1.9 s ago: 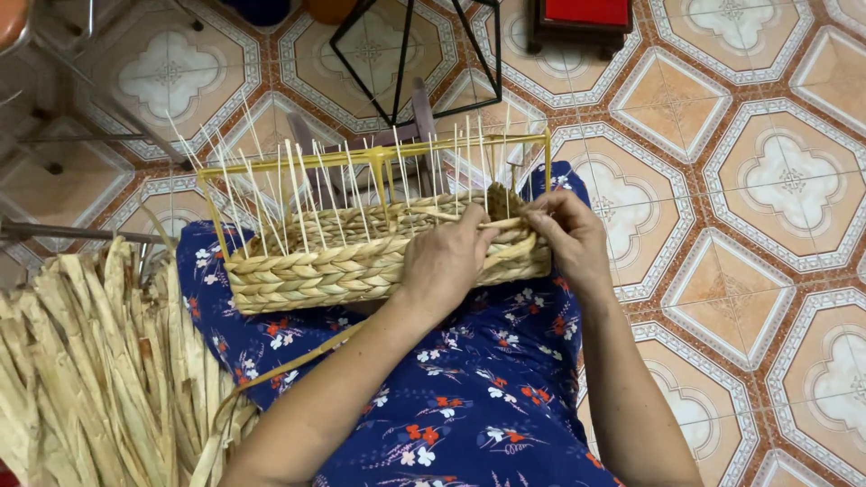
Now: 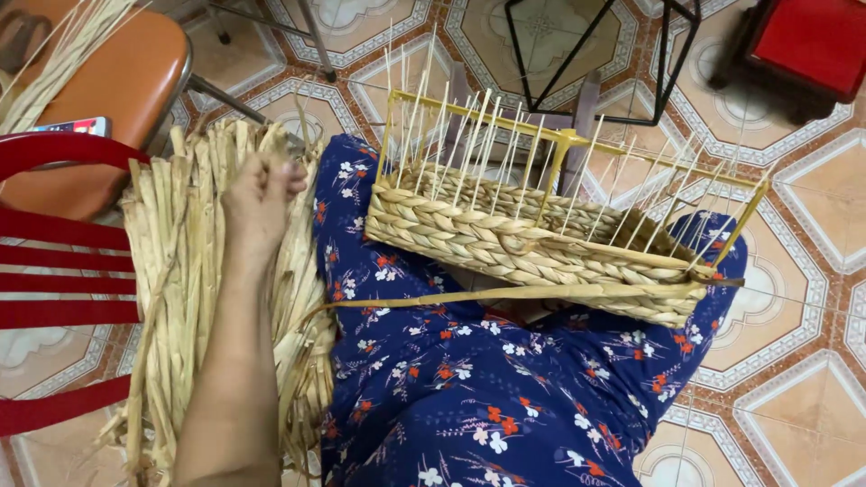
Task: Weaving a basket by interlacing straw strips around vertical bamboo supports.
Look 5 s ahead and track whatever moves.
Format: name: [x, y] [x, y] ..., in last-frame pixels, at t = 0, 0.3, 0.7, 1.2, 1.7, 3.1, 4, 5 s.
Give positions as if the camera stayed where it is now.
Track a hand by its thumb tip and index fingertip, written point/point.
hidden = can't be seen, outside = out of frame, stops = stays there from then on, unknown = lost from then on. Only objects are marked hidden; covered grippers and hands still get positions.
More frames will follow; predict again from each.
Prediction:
woven straw basket with yellow frame: [548, 216] [548, 216] [516, 207] [512, 204] [519, 207] stops
thin straw strip: [501, 294] [501, 294] [341, 307] [380, 297] [445, 297] [772, 149] [472, 203] [677, 169]
long straw strip: [281, 223] [394, 20] [400, 299] [407, 238] [410, 222] [366, 228] [411, 251] [432, 172]
left hand: [287, 164]/[290, 170] [391, 53]/[412, 28] [710, 263]/[717, 251] [691, 263]/[683, 260] [695, 307]/[703, 270] [697, 244]/[700, 238] [617, 253]/[637, 243] [683, 265]/[690, 263]

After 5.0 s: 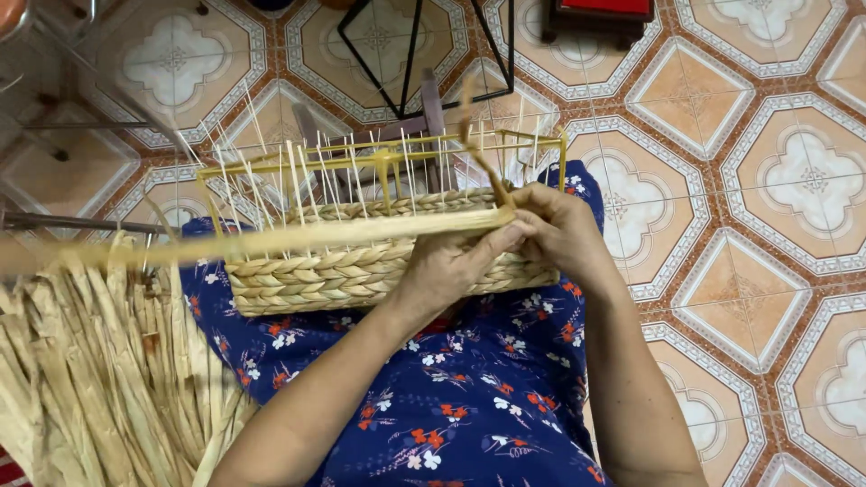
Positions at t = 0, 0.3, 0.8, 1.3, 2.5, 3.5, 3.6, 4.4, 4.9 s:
thin straw strip: [480, 156] [460, 169] [258, 262] [183, 309] [212, 295] [155, 353] [155, 353] [431, 259] [421, 248]
long straw strip: [271, 241] [392, 331] [460, 272] [251, 341] [385, 320] [322, 186] [304, 155] [194, 276] [195, 279]
left hand: [515, 235]/[524, 230] [514, 294]/[529, 264] [460, 241]/[450, 213] [445, 260]/[451, 235] [427, 237]/[430, 228] [453, 216]/[464, 212] [456, 204]/[467, 204] [427, 245]/[426, 218] [405, 246]/[408, 229]
right hand: [513, 214]/[504, 210] [502, 213]/[497, 203] [507, 213]/[509, 213] [527, 212]/[513, 210] [492, 208]/[488, 208] [479, 216]/[482, 211] [485, 212]/[486, 206] [475, 209]/[477, 213] [449, 250]/[442, 212]

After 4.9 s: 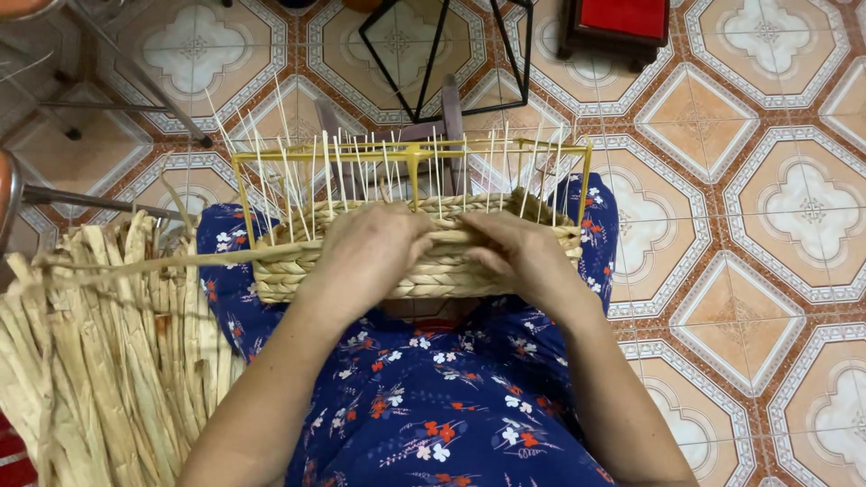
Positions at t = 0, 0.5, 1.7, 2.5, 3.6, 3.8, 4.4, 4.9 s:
thin straw strip: [453, 243] [468, 90] [211, 265] [484, 170] [186, 329] [224, 339] [339, 180] [341, 186]
long straw strip: [216, 258] [214, 275] [187, 263] [307, 258] [396, 289] [355, 292] [171, 305] [192, 320]
left hand: [426, 242]/[430, 225] [461, 211]/[470, 203] [417, 241]/[426, 228] [449, 230]/[460, 223] [401, 252]/[375, 242] [431, 286]/[427, 225] [419, 255]/[405, 222] [416, 228]/[412, 222]
right hand: [470, 249]/[467, 211] [489, 215]/[485, 212] [479, 222]/[469, 203] [471, 213]/[468, 209] [450, 214]/[458, 212] [457, 210]/[457, 207] [431, 227]/[433, 208] [439, 219]/[442, 211]

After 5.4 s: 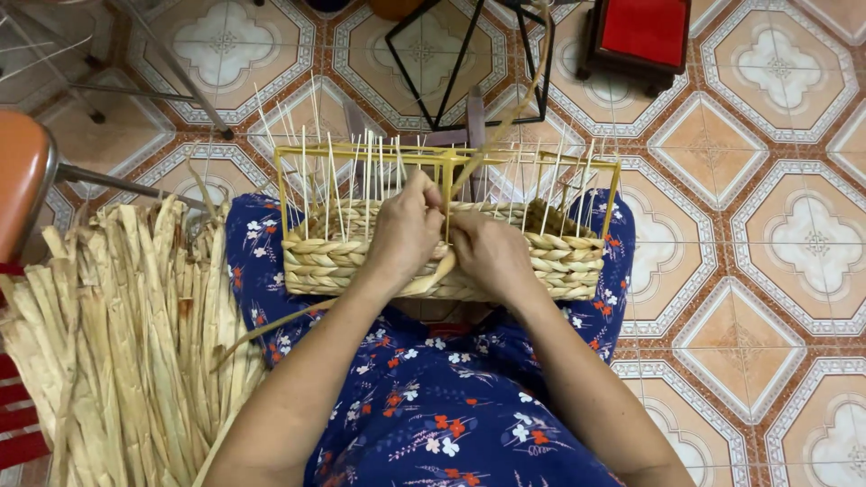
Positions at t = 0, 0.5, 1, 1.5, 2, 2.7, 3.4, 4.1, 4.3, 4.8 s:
thin straw strip: [501, 129] [474, 188] [358, 227] [299, 229] [242, 255] [293, 211] [335, 176] [276, 297] [271, 298] [260, 300]
long straw strip: [318, 306] [318, 306] [318, 306] [320, 269] [325, 120] [259, 272] [230, 259] [259, 285] [209, 262] [422, 112]
left hand: [433, 208]/[432, 204] [400, 224]/[402, 221] [316, 215]/[328, 223] [434, 259]/[429, 241] [428, 233]/[420, 225] [447, 291]/[438, 219] [414, 232]/[401, 222] [388, 266]/[392, 231] [364, 254]/[360, 231] [398, 216]/[408, 202]
right hand: [455, 228]/[456, 227] [558, 219]/[550, 208] [555, 236]/[548, 220] [506, 222]/[499, 201] [444, 226]/[447, 214] [451, 236]/[435, 217] [428, 223]/[432, 216] [441, 213]/[431, 208] [404, 245]/[398, 220] [425, 213]/[425, 207]

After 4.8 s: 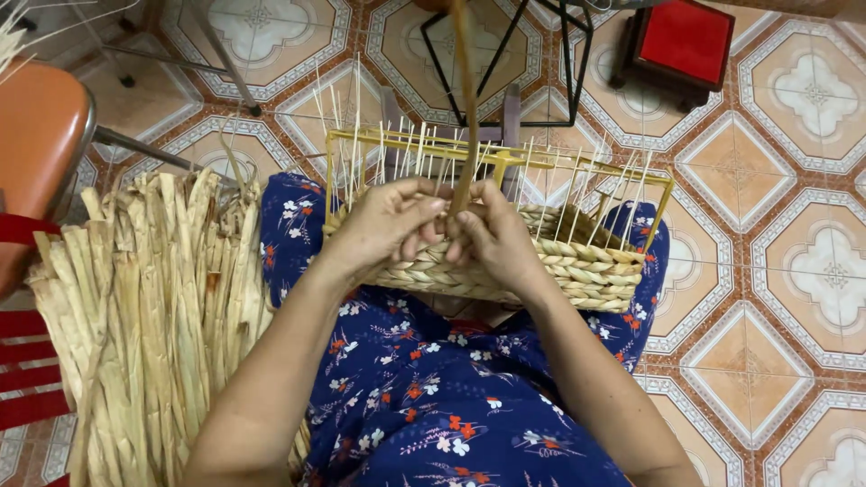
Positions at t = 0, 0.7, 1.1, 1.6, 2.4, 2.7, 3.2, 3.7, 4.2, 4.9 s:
thin straw strip: [288, 282] [271, 283] [359, 158] [364, 178] [347, 226] [347, 226] [347, 226] [339, 226] [331, 226] [320, 212]
long straw strip: [468, 108] [303, 202] [228, 226] [284, 258] [343, 293] [343, 293] [343, 293] hidden hidden [366, 297]
long straw strip: hidden hidden hidden hidden hidden [246, 291] [126, 272] [153, 289] [205, 297] [211, 315]
left hand: [432, 212]/[442, 198] [386, 245]/[400, 214] [409, 223]/[390, 211] [416, 231]/[412, 222] [234, 232]/[233, 232] [262, 225]/[248, 226] outside [405, 229]/[447, 179] [430, 262]/[430, 237] [405, 231]/[402, 222]
right hand: [459, 211]/[458, 205] [445, 211]/[436, 203] [418, 215]/[422, 208] [420, 215]/[413, 210] [468, 236]/[461, 229] [473, 242]/[465, 235] [475, 240]/[468, 235] [483, 260]/[482, 214] [471, 239]/[464, 238] [441, 245]/[449, 244]

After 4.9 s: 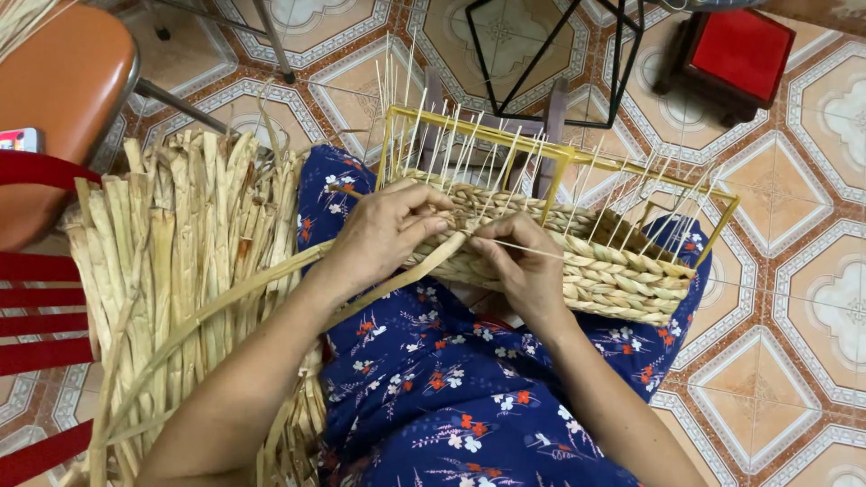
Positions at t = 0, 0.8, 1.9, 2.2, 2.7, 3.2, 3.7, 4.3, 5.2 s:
woven straw basket with yellow frame: [544, 227] [544, 228] [538, 227] [545, 227] [537, 221] [559, 233] [570, 233] stops
thin straw strip: [352, 193] [359, 168] [325, 195] [316, 202] [382, 226] [387, 241] [342, 242] [270, 218] [421, 291]
long straw strip: [392, 284] [413, 281] [507, 95] [329, 143] [396, 211] [409, 260] [447, 258] [415, 236] [417, 239]
long straw strip: [244, 288] [238, 268] [217, 317] [214, 346] [321, 281] [321, 281] [258, 387] [207, 260] [211, 334]
left hand: [443, 222]/[440, 213] [455, 234]/[443, 218] [444, 208]/[453, 197] [440, 228]/[447, 218] [371, 199]/[363, 196] [394, 230]/[393, 227] [448, 277]/[446, 232] [408, 259]/[408, 236] [409, 245]/[381, 217]
right hand: [476, 241]/[484, 240] [459, 220]/[467, 210] [463, 201]/[464, 192] [442, 210]/[432, 204] [604, 208]/[599, 193] [728, 249]/[712, 241] [729, 241]/[720, 231] [444, 251]/[446, 224] [450, 231]/[446, 224]

